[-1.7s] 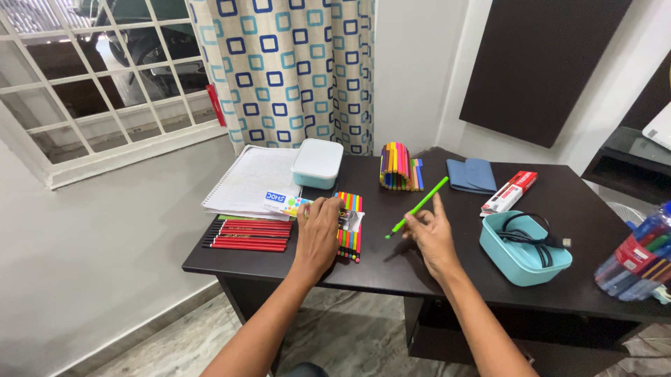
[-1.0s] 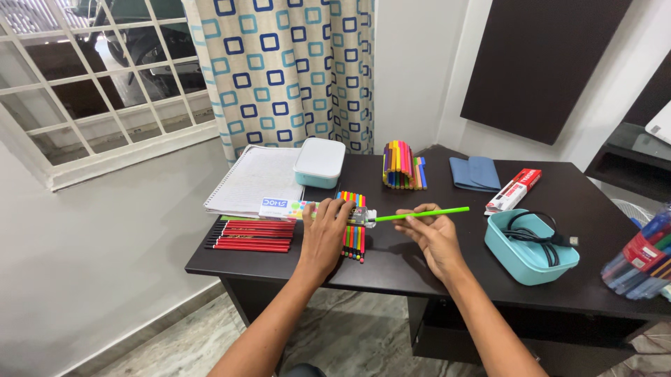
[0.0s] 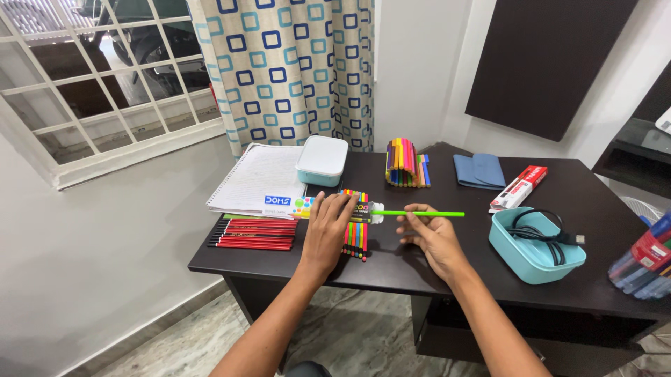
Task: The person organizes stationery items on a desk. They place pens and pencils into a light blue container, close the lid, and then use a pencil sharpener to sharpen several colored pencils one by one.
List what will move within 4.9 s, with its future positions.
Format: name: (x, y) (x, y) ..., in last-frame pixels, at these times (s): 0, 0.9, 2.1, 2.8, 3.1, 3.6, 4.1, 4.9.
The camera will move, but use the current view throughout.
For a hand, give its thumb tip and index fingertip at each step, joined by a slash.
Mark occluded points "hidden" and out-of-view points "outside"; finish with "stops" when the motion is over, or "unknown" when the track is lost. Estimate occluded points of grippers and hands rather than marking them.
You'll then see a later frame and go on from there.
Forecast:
green pencil: (417, 214) (403, 201) (372, 220) (370, 218) (375, 223) (374, 230) (377, 233) hidden
left hand: (341, 221)/(354, 193) (346, 220)/(344, 191) (357, 228)/(350, 199) (355, 227)/(348, 199) (358, 233)/(361, 208) stops
right hand: (412, 214)/(406, 211) (409, 218)/(401, 204) (401, 231)/(389, 216) (397, 223)/(394, 209) (389, 228)/(392, 224) (385, 235)/(386, 226) (384, 238)/(382, 227) (376, 246)/(376, 228)

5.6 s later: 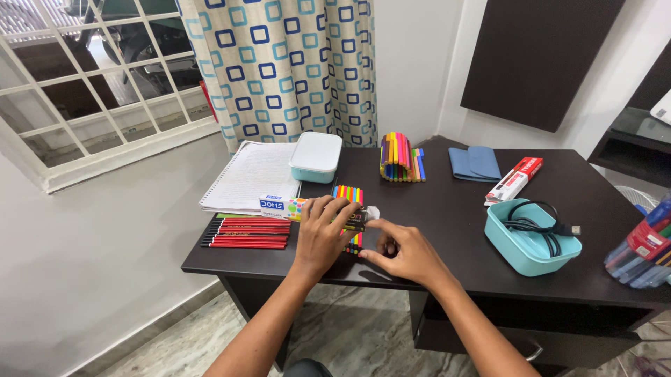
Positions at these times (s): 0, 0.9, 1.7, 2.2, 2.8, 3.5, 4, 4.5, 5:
DOMS pencil box: (312, 212) (308, 213) (308, 200) (297, 198) (292, 196) (295, 197) (300, 199) (316, 205) (318, 206)
pink pencil: (361, 237) (361, 237) (374, 212) (385, 206) (378, 208) (377, 207) (358, 214) (362, 222) (364, 225)
left hand: (356, 230)/(356, 204) (349, 223)/(350, 198) (334, 221)/(343, 196) (322, 213)/(329, 190) (318, 212)/(323, 186) (318, 215)/(326, 186) (324, 218)/(330, 190) (346, 226)/(352, 200) (348, 227)/(356, 200)
right hand: (363, 256)/(367, 227) (368, 248)/(370, 235) (382, 243)/(382, 233) (403, 220)/(405, 217) (424, 209)/(420, 206) (411, 212)/(412, 208) (390, 223)/(398, 220) (381, 230)/(381, 221) (375, 237)/(371, 220)

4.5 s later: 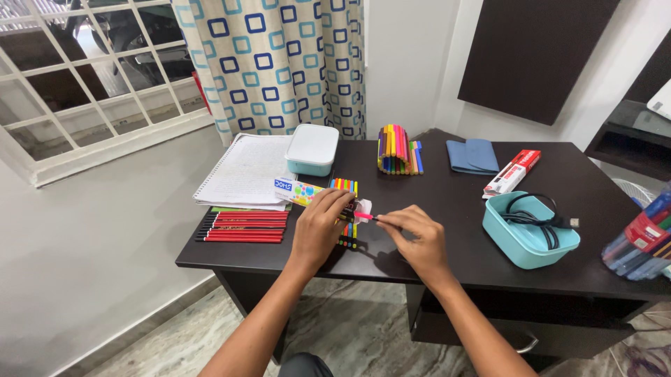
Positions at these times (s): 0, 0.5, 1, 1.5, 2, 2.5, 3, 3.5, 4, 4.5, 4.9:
DOMS pencil box: (313, 199) (316, 200) (316, 199) (316, 200) (317, 199) (307, 196) (311, 196) (309, 190) (291, 193) (284, 203) (292, 198)
yellow pencil: (355, 226) (355, 226) (355, 226) (355, 226) (355, 226) (365, 208) (372, 206) (384, 196) (400, 193) (389, 201) (393, 197)
left hand: (345, 220)/(351, 194) (346, 221)/(354, 194) (347, 222)/(353, 195) (348, 223)/(355, 195) (345, 220)/(353, 195) (335, 215)/(338, 188) (347, 215)/(342, 195) (330, 219)/(339, 183) (320, 208)/(331, 180) (322, 209)/(327, 180) (326, 208)/(333, 184)
right hand: (380, 224)/(380, 215) (374, 231)/(370, 214) (362, 241)/(366, 227) (358, 244)/(362, 223) (357, 246)/(362, 219) (360, 245)/(369, 238) (378, 238)/(379, 229) (399, 214)/(393, 200) (442, 198)/(452, 184) (431, 200)/(442, 186) (433, 200)/(444, 186)

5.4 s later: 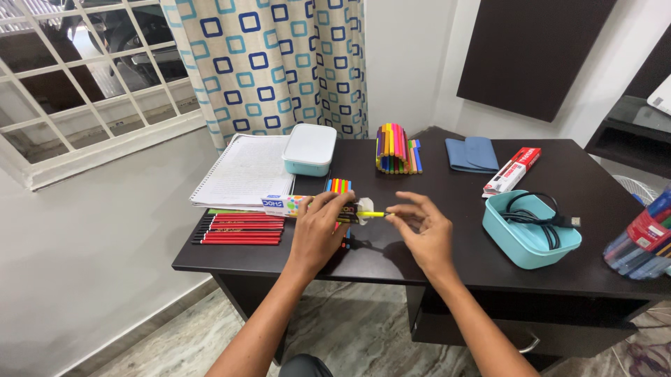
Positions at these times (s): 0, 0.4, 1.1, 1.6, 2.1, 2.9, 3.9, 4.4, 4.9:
DOMS pencil box: (309, 208) (313, 209) (312, 209) (314, 209) (297, 200) (297, 201) (291, 200) (297, 201) (298, 201)
blue pencil: (349, 217) (349, 217) (349, 217) (349, 217) (349, 217) (381, 209) (394, 203) stops
left hand: (347, 224)/(352, 194) (351, 227)/(353, 194) (352, 226)/(353, 195) (353, 226)/(355, 194) (334, 214)/(336, 188) (335, 213)/(334, 185) (323, 211)/(326, 183) (334, 212)/(334, 188) (337, 213)/(335, 186)
right hand: (390, 217)/(398, 193) (383, 221)/(384, 209) (374, 235)/(371, 219) (360, 249)/(364, 222) (358, 253)/(352, 243) (384, 230)/(395, 229) (432, 205)/(430, 203) (423, 202)/(421, 199) (429, 204)/(427, 202)

